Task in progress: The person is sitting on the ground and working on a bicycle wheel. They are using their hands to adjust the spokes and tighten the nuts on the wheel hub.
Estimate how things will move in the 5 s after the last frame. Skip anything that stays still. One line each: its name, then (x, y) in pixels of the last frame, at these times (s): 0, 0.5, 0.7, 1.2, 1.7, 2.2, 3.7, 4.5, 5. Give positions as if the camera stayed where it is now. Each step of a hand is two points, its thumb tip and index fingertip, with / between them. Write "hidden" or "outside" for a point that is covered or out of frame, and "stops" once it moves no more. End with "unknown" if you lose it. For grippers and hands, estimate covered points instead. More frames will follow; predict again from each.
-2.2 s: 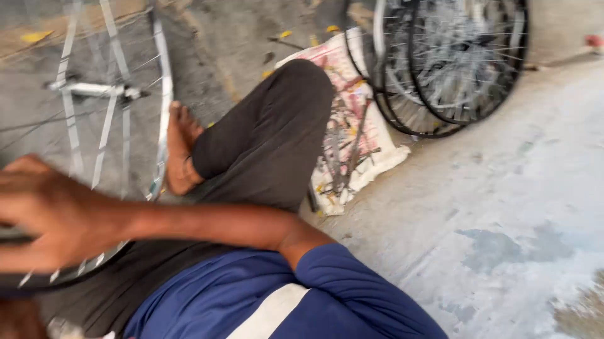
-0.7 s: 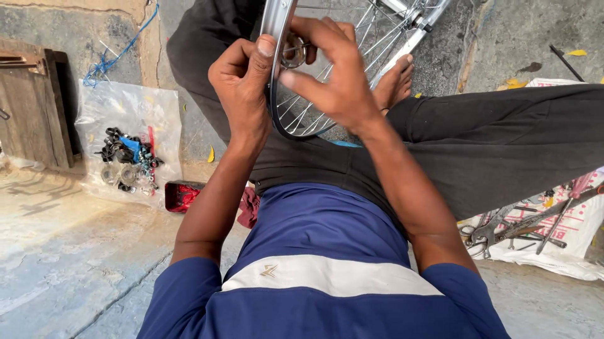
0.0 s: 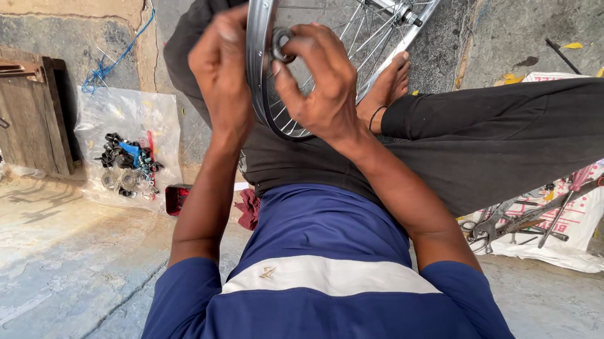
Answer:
silver spoked bicycle wheel: (351, 45) (341, 51) (348, 53) (338, 54) (348, 47) (353, 50) (357, 32) stops
round metal spoke wrench: (282, 44) (281, 64) (288, 60) (280, 55) (277, 55) (287, 56) (287, 71) (289, 62) (292, 64)
left hand: (228, 15)/(260, 18) (254, 61)/(259, 63) (258, 54)/(263, 52) (255, 55)/(262, 51) (251, 52)/(257, 59) (264, 59)/(281, 55) (265, 62)/(267, 71) (266, 55)/(274, 59) (266, 54)/(273, 57)
right hand: (277, 64)/(287, 46) (290, 83)/(282, 44) (294, 66)/(295, 23) (275, 77)/(271, 33) (278, 66)/(277, 17) (287, 71)/(298, 61) (292, 89)/(288, 65) (294, 82)/(294, 33) (291, 72)/(295, 35)

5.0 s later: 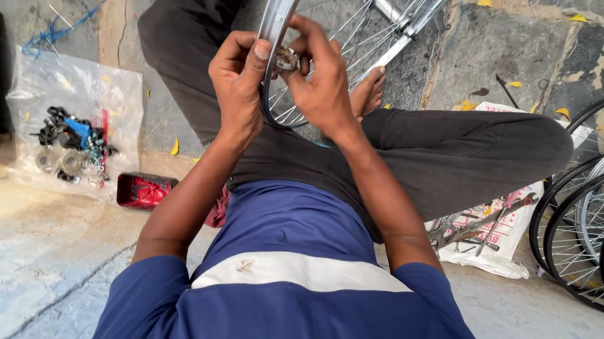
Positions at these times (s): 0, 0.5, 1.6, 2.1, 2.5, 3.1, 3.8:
silver spoked bicycle wheel: (351, 40) (340, 49) (337, 59) (343, 54) (346, 51) (361, 54) (364, 46)
round metal spoke wrench: (287, 59) (311, 31) (269, 36) (269, 40) (273, 33) (289, 31) (290, 42)
left hand: (264, 45)/(269, 49) (254, 14)/(251, 35) (242, 28)/(252, 31) (244, 28)/(251, 26) (250, 26)/(258, 27) (265, 27)/(269, 23) (267, 33)/(273, 40)
right hand: (285, 67)/(294, 31) (303, 49)/(313, 32) (275, 61)/(277, 31) (265, 56)/(262, 13) (262, 51)/(269, 10) (273, 47)/(286, 16) (279, 43)/(293, 33)

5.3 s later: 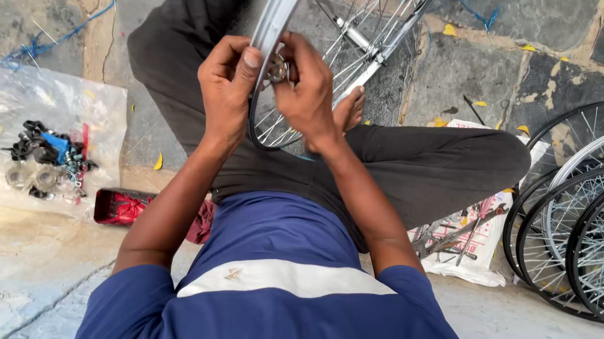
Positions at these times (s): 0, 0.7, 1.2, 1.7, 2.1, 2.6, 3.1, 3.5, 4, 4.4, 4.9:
silver spoked bicycle wheel: (340, 52) (344, 48) (340, 53) (340, 55) (329, 67) (328, 77) (331, 70) (340, 62) (340, 62) (345, 65) (349, 61)
round metal spoke wrench: (278, 70) (275, 66) (279, 59) (292, 58) (266, 73) (264, 69) (265, 66) (274, 67) (275, 63) (282, 63) (287, 60)
left hand: (255, 52)/(262, 54) (252, 53)/(257, 64) (262, 55)/(274, 58) (256, 37)/(249, 67) (246, 60)/(253, 61) (242, 55)/(244, 52) (244, 54)/(248, 53) (253, 55)/(253, 59) (258, 59)/(262, 68) (267, 63)/(274, 60) (268, 61)/(274, 59)
right hand: (284, 72)/(287, 42) (270, 75)/(277, 37) (272, 69)/(288, 56) (286, 71)/(306, 51) (274, 83)/(271, 60) (260, 74)/(268, 47) (264, 73)/(272, 40) (271, 72)/(280, 30) (277, 83)/(283, 59) (281, 81)/(290, 67) (279, 77)/(294, 64)

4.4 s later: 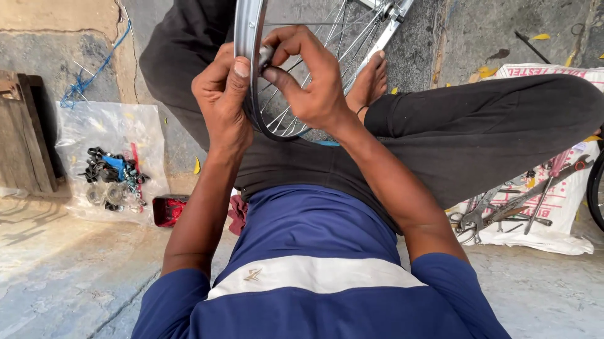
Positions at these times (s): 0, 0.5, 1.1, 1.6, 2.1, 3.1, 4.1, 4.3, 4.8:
silver spoked bicycle wheel: (332, 42) (336, 36) (333, 38) (328, 40) (317, 39) (320, 53) (327, 43) (322, 45) (328, 41)
round metal spoke wrench: (265, 57) (269, 52) (273, 64) (279, 77) (284, 62) (265, 75) (270, 67) stops
left hand: (244, 62)/(256, 55) (247, 60)/(257, 55) (235, 57)/(255, 54) (246, 65)/(251, 87) (239, 63)/(246, 74) (237, 71)/(249, 74) (241, 62)/(253, 58) (241, 62)/(253, 61) (241, 57)/(253, 66)
right hand: (270, 75)/(274, 59) (267, 72)/(274, 56) (264, 73)/(275, 56) (282, 86)/(284, 46) (279, 76)/(284, 45) (256, 99)/(248, 51) (276, 69)/(268, 27) (262, 84)/(259, 43) (270, 72)/(273, 31)

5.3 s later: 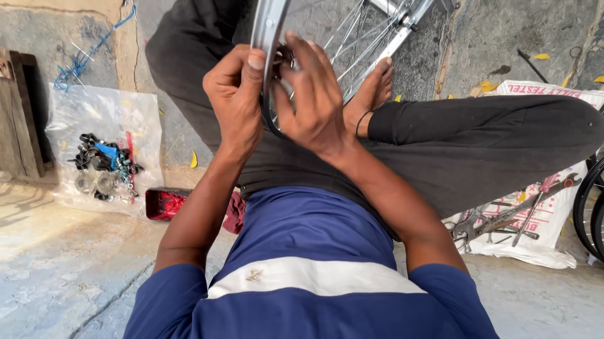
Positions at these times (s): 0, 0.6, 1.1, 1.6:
silver spoked bicycle wheel: (344, 42) (349, 42) (346, 40) (332, 57)
round metal spoke wrench: (283, 58) (283, 59) (307, 64) (267, 40)
left hand: (259, 53)/(271, 59) (261, 49)/(271, 55) (281, 32)/(273, 52) (235, 39)/(250, 61)
right hand: (282, 71)/(290, 63) (280, 63)/(294, 55) (298, 80)/(303, 63) (278, 58)/(276, 36)

